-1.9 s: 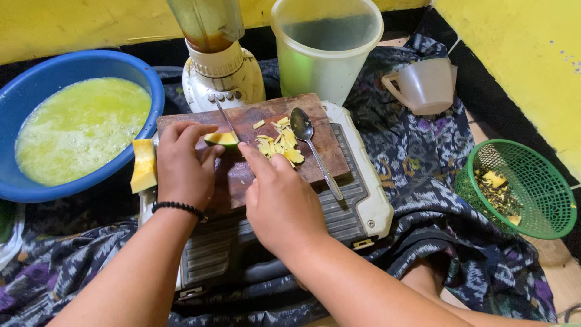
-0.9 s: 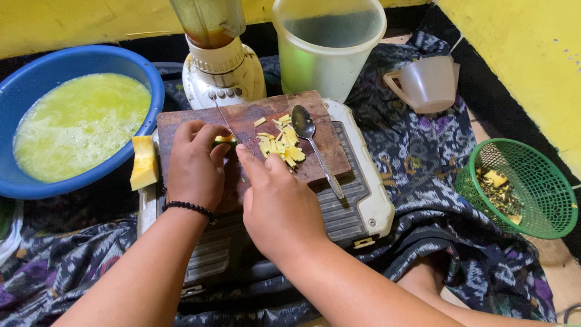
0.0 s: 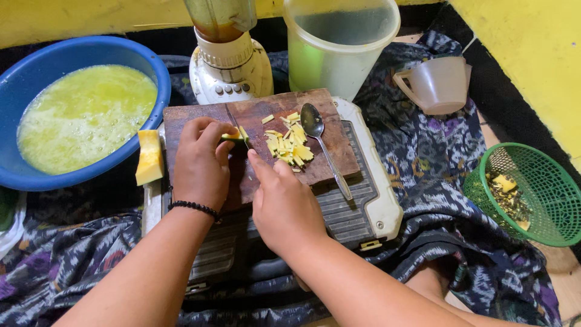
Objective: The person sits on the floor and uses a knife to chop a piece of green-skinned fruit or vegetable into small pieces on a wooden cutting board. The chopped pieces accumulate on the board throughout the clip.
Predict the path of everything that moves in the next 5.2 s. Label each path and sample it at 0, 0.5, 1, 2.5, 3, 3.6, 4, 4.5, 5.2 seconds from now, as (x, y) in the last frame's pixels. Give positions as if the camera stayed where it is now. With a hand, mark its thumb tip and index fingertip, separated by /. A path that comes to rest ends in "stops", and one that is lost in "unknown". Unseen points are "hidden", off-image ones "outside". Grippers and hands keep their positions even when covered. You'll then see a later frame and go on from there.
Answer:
kitchen knife with wooden handle: (243, 137) (242, 132) (239, 132) (251, 125) (236, 130) (236, 137) (244, 149) (251, 160) (228, 137)
green-skinned yellow fruit wedge: (232, 136) (232, 135) (229, 136) (230, 136) (228, 136) (226, 138) (231, 138) (231, 138) (220, 141)
left hand: (227, 146)/(231, 131) (226, 146)/(231, 131) (227, 144)/(228, 131) (229, 143)/(228, 132) (228, 144)/(227, 131) (226, 145)/(227, 133) (227, 143)/(228, 131) (238, 145)/(229, 132) (219, 147)/(218, 138)
right hand: (262, 192)/(253, 156) (265, 188)/(253, 151) (259, 188)/(248, 149) (271, 179)/(257, 139) (261, 182)/(246, 145) (258, 190)/(245, 154) (265, 187)/(250, 155) (263, 190)/(253, 156) (249, 190)/(234, 149)

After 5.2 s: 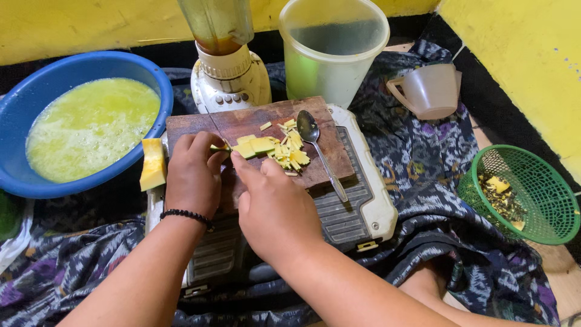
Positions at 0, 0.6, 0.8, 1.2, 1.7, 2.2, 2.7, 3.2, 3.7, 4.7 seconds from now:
kitchen knife with wooden handle: (227, 143) (230, 152) (237, 156) (226, 141) (225, 145) (234, 160) (220, 142) (222, 149) (237, 154) (239, 150)
left hand: (219, 153)/(218, 144) (214, 154)/(216, 146) (214, 153)/(215, 146) (214, 154)/(214, 146) (213, 155)/(214, 148) (213, 155)/(212, 149) (212, 154)/(211, 149) (209, 155)/(211, 148) (209, 154)/(210, 148) (223, 165)/(234, 131)
right hand: (248, 193)/(233, 154) (252, 201)/(240, 168) (257, 192)/(245, 162) (251, 193)/(237, 155) (245, 200)/(234, 162) (255, 191)/(245, 160) (245, 198)/(232, 158) (241, 202)/(233, 164) (257, 187)/(244, 153) (259, 193)/(242, 156)

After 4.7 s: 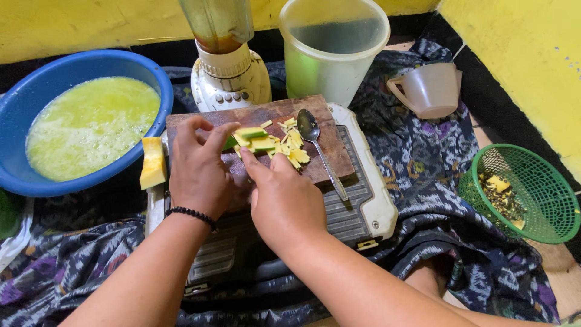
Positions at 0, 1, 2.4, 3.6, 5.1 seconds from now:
kitchen knife with wooden handle: (238, 147) (234, 147) (215, 145) (227, 155) (217, 151)
green-skinned yellow fruit wedge: (229, 143) (226, 154) (213, 149) (214, 153) (213, 155)
left hand: (222, 162)/(233, 129) (217, 157)/(219, 149) (203, 153)/(206, 143) (200, 154)/(206, 144) (204, 150)/(205, 148)
right hand: (258, 190)/(241, 153) (258, 196)/(242, 159) (239, 196)/(224, 156) (252, 196)/(237, 163) (242, 192)/(227, 154)

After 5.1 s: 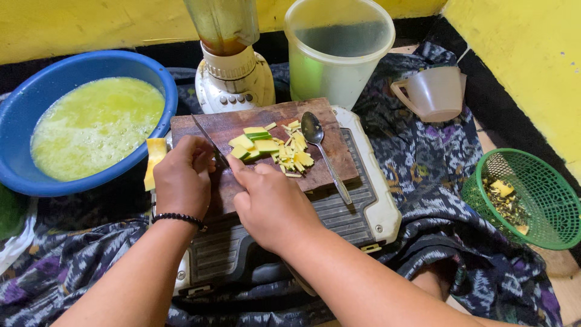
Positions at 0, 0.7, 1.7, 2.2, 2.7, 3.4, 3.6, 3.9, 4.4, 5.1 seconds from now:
kitchen knife with wooden handle: (220, 153) (229, 164) (228, 152) (226, 150) (228, 152) (224, 152) (224, 155) stops
green-skinned yellow fruit wedge: (215, 156) (215, 158) (226, 165) (227, 165) (226, 166) (225, 168) (225, 170) stops
left hand: (207, 152)/(207, 149) (206, 155)/(208, 149) (219, 169)/(220, 165) (218, 173)/(220, 168) (217, 175)/(221, 168) (218, 174)/(222, 168) stops
right hand: (245, 194)/(230, 157) (248, 195)/(239, 175) (250, 203)/(241, 165) (246, 191)/(237, 156) (246, 193)/(239, 157) (241, 192)/(234, 156) (240, 205)/(236, 165) (242, 196)/(236, 157) (242, 207)/(238, 164) (242, 207)/(236, 166)

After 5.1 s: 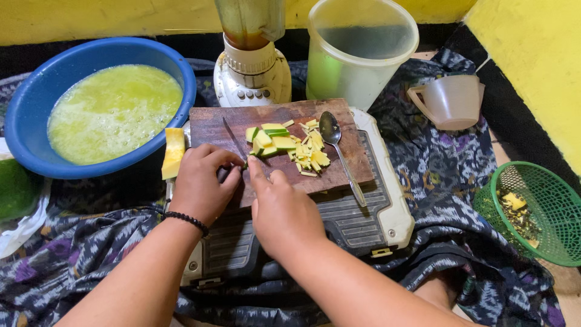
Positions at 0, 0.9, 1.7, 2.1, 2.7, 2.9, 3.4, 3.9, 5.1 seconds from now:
kitchen knife with wooden handle: (242, 150) (251, 145) (254, 156) (258, 146) (252, 145) (252, 146) (251, 149) (248, 145) (245, 143)
green-skinned yellow fruit wedge: (243, 166) (249, 159) (222, 136) (247, 157) (246, 159) stops
left hand: (237, 170)/(238, 164) (246, 165)/(240, 160) (217, 139)/(213, 138) (250, 167)/(241, 151) (246, 169)/(241, 155) (246, 169)/(241, 156) (246, 170)/(239, 159) (243, 171)/(237, 160) (240, 175)/(235, 161)
right hand: (258, 201)/(254, 160) (270, 181)/(260, 141) (275, 203)/(264, 163) (279, 195)/(269, 156) (264, 197)/(260, 159) (263, 198)/(262, 155) (263, 200)/(261, 157) (260, 198)/(259, 154) (259, 189)/(256, 149)

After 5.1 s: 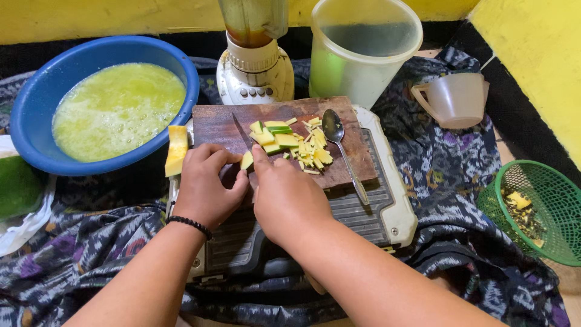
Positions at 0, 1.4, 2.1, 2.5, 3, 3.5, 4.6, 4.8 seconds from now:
right hand: (261, 187)/(258, 148) (266, 201)/(261, 157) (262, 204)/(259, 157) (264, 189)/(259, 149) (259, 190)/(256, 147) (259, 197)/(256, 155) stops

